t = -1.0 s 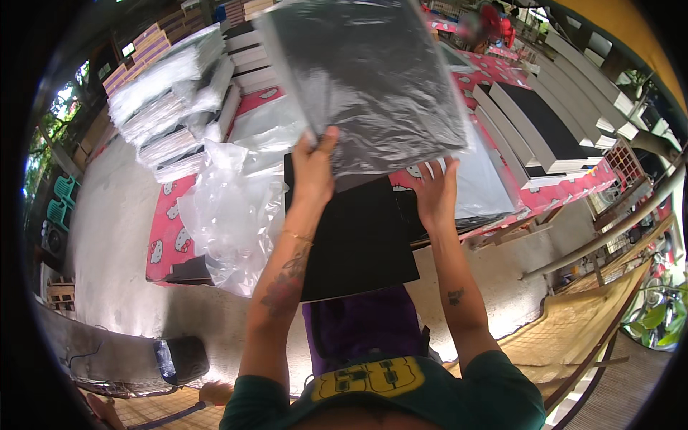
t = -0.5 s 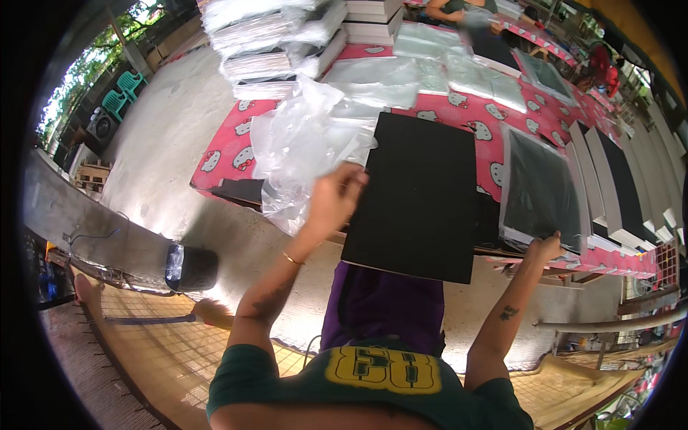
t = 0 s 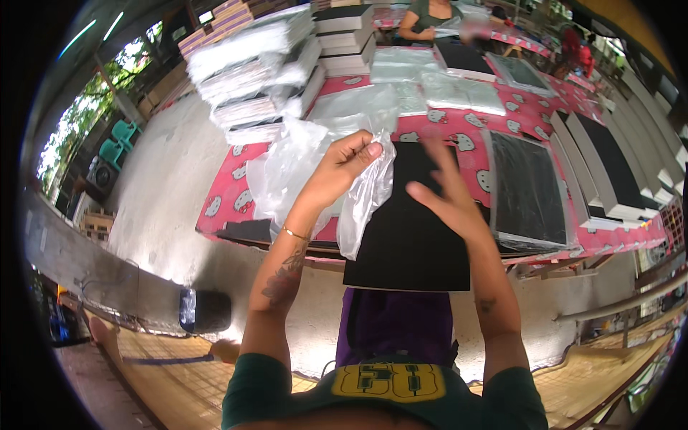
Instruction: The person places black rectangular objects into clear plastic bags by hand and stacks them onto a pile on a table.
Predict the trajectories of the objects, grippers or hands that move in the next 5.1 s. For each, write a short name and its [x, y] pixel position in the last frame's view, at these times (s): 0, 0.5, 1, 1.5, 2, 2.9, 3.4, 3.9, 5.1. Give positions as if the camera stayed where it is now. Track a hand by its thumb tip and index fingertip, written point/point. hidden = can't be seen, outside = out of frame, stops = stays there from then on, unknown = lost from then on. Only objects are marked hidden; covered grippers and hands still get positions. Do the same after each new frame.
black board with white back: [411, 220] [411, 220] [411, 220] [411, 220] [411, 220] [411, 220] [411, 220] [419, 215] [418, 187]
clear plastic bag: [363, 193] [398, 186] [470, 198] [474, 227] [414, 233] [431, 270] [428, 295] [404, 297] [418, 190]
crumpled clear plastic bag: [292, 172] [352, 145] [341, 163] [295, 181] stops
left hand: [375, 150]/[372, 159] [368, 119]/[362, 115] [279, 135]/[287, 137] [399, 196]/[398, 195] [362, 228]/[373, 223] [364, 228]/[384, 256] [334, 286]/[349, 293] [337, 288]/[342, 265] [345, 204]/[342, 184]
right hand: [421, 185]/[438, 146] [452, 185]/[435, 186] [551, 206]/[537, 200] [430, 220]/[432, 212] [463, 234]/[461, 196] [517, 269]/[498, 251] [508, 300]/[484, 284] [467, 297]/[475, 273] [482, 214]/[482, 198]

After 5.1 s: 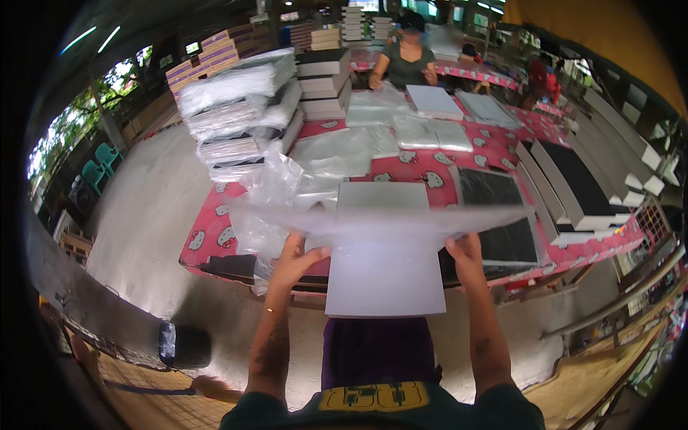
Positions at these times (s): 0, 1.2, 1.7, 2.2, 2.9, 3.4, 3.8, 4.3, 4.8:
black board with white back: [382, 220] [495, 209] [489, 217] stops
clear plastic bag: [382, 223] [495, 211] [489, 218] stops
clear plastic bag: hidden hidden [318, 219] [372, 220] [376, 256] [391, 259] [401, 215] [393, 291] [425, 310]
left hand: [318, 240]/[316, 223] [334, 231]/[338, 229] [324, 193]/[322, 191] [359, 230]/[354, 203] [399, 244]/[399, 244] [336, 260]/[349, 252] [348, 235]/[345, 217] [344, 272]/[351, 264] [343, 321]/[344, 325]
right hand: [444, 241]/[443, 227] [521, 239]/[526, 243] [418, 237]/[434, 208] [448, 207]/[426, 216] [414, 244]/[412, 243] [449, 242]/[437, 227] [454, 231]/[467, 236] [464, 298]/[449, 285] [503, 286]/[481, 277]

